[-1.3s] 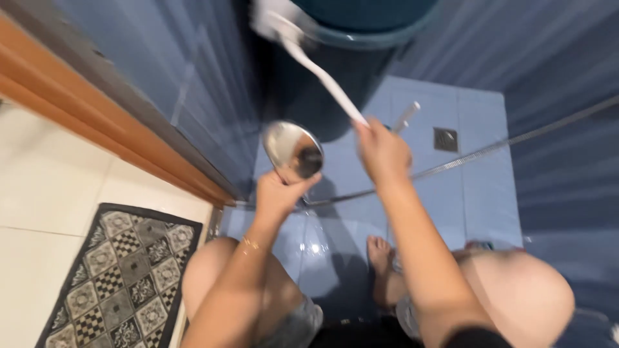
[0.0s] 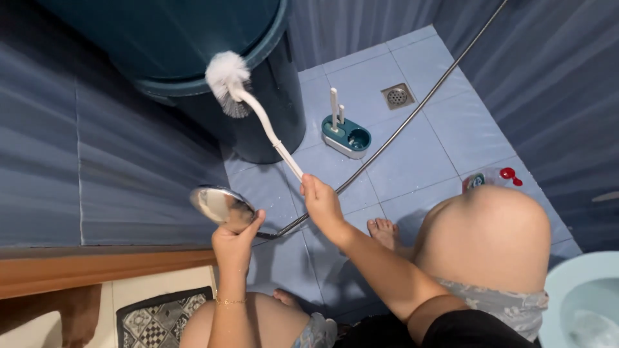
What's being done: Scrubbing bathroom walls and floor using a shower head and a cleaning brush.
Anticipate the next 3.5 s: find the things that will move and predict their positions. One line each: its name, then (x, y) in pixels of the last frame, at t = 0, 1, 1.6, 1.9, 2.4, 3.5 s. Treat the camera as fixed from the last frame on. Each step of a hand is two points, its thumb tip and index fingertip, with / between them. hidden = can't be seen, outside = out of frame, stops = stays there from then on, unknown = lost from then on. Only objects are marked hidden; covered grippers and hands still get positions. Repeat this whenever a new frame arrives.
white long-handled cleaning brush: (270, 133) (284, 127) (273, 131) (295, 116) (294, 127) (304, 154)
chrome handheld shower head: (225, 209) (233, 208) (236, 207) (231, 204) (230, 199) (237, 194)
left hand: (263, 214)/(256, 231) (267, 214)/(259, 231) (270, 213)/(259, 230) (266, 215)/(256, 232) (266, 204)/(262, 220) (270, 200)/(265, 211)
right hand: (307, 177)/(305, 192) (302, 173)/(299, 192) (295, 179)/(293, 199) (304, 148)/(292, 173) (297, 167)/(289, 185) (314, 188)/(313, 195)

